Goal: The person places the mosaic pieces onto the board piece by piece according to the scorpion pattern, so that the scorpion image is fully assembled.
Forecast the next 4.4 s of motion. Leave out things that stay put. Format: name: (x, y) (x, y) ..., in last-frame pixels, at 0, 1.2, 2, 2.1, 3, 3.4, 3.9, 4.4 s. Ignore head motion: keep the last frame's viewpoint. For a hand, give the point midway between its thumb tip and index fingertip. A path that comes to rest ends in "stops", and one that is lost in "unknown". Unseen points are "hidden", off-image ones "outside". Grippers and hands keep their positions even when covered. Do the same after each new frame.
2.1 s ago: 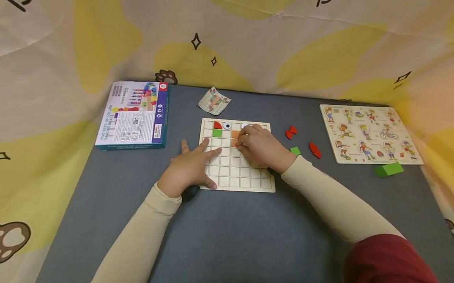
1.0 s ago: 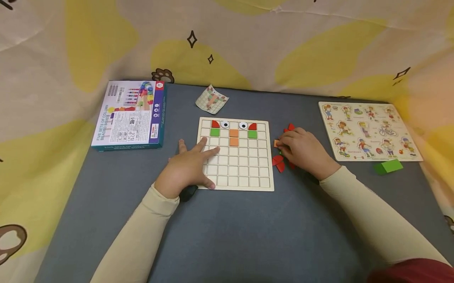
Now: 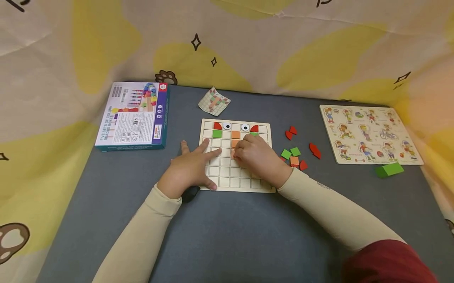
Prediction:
orange square tile: (294, 161) (294, 161) hidden hidden (292, 163) (291, 160) (238, 161) (235, 161)
right hand: (234, 157) (233, 161) (286, 154) (292, 160) (292, 167) (289, 164) (237, 165) (234, 167)

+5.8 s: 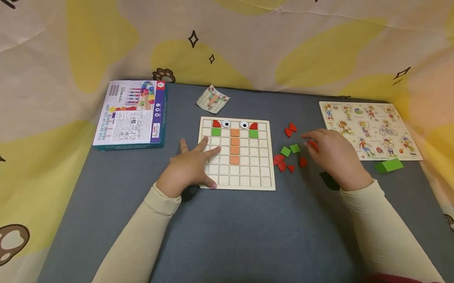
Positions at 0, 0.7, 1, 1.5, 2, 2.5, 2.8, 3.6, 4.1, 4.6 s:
red quarter-circle tile: (312, 145) (309, 144) (307, 142) (306, 144) (262, 133) (207, 129) stops
right hand: (301, 143) (305, 146) (305, 145) (304, 145) (260, 136) (205, 133) (206, 134) (256, 122) (293, 131) (295, 133)

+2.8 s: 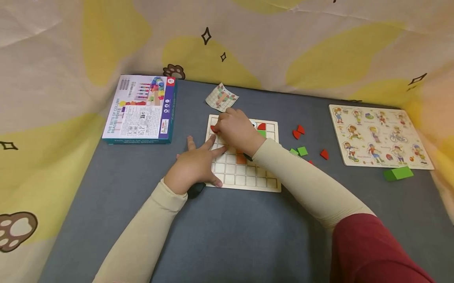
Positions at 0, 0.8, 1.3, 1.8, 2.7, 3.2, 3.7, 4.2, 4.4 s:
red quarter-circle tile: (301, 129) (301, 129) (301, 128) (304, 130) (275, 136) (271, 134) stops
right hand: (214, 132) (265, 122) (301, 133) (303, 136) (273, 138) (270, 138) (272, 133) (305, 137) (304, 153)

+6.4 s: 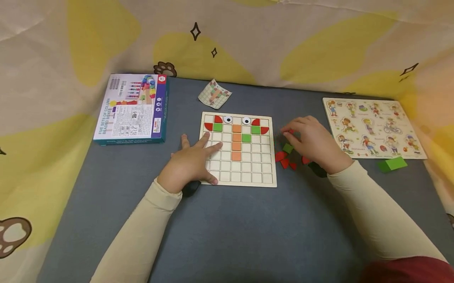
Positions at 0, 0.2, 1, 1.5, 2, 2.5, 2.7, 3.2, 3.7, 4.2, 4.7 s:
green square tile: (288, 148) (288, 148) (288, 146) (231, 136) stops
red quarter-circle tile: (282, 155) (282, 155) (282, 155) (282, 155) (282, 155) (282, 155) (282, 155) (282, 155) (281, 149) (281, 143) (281, 142)
right hand: (282, 135) (297, 144) (289, 151) (234, 140) (231, 141) (230, 138) (238, 128) (287, 149) (284, 152) (283, 145) (282, 146)

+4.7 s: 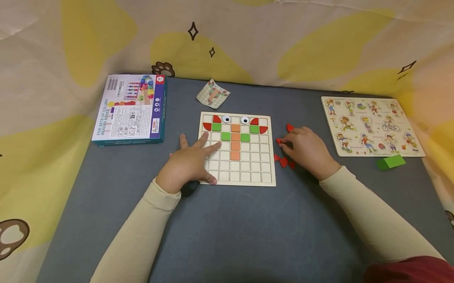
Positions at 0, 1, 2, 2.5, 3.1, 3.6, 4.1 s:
red quarter-circle tile: (279, 141) (271, 131) (244, 128) stops
right hand: (281, 145) (268, 135) (246, 131) (286, 124) (288, 131) (287, 133) (283, 135)

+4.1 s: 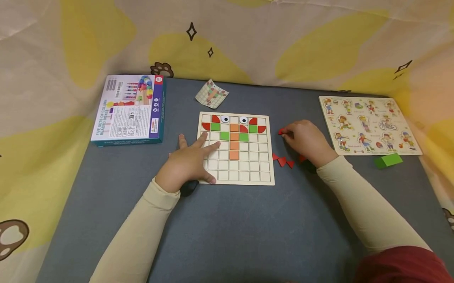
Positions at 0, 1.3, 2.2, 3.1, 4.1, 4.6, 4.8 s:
red quarter-circle tile: (282, 132) (223, 128) stops
red quarter-circle tile: (316, 146) (316, 146) hidden (314, 145) (300, 146) (247, 144) (246, 145)
right hand: (282, 135) (223, 129) (291, 121) (312, 148) (296, 148) (245, 148) (244, 148)

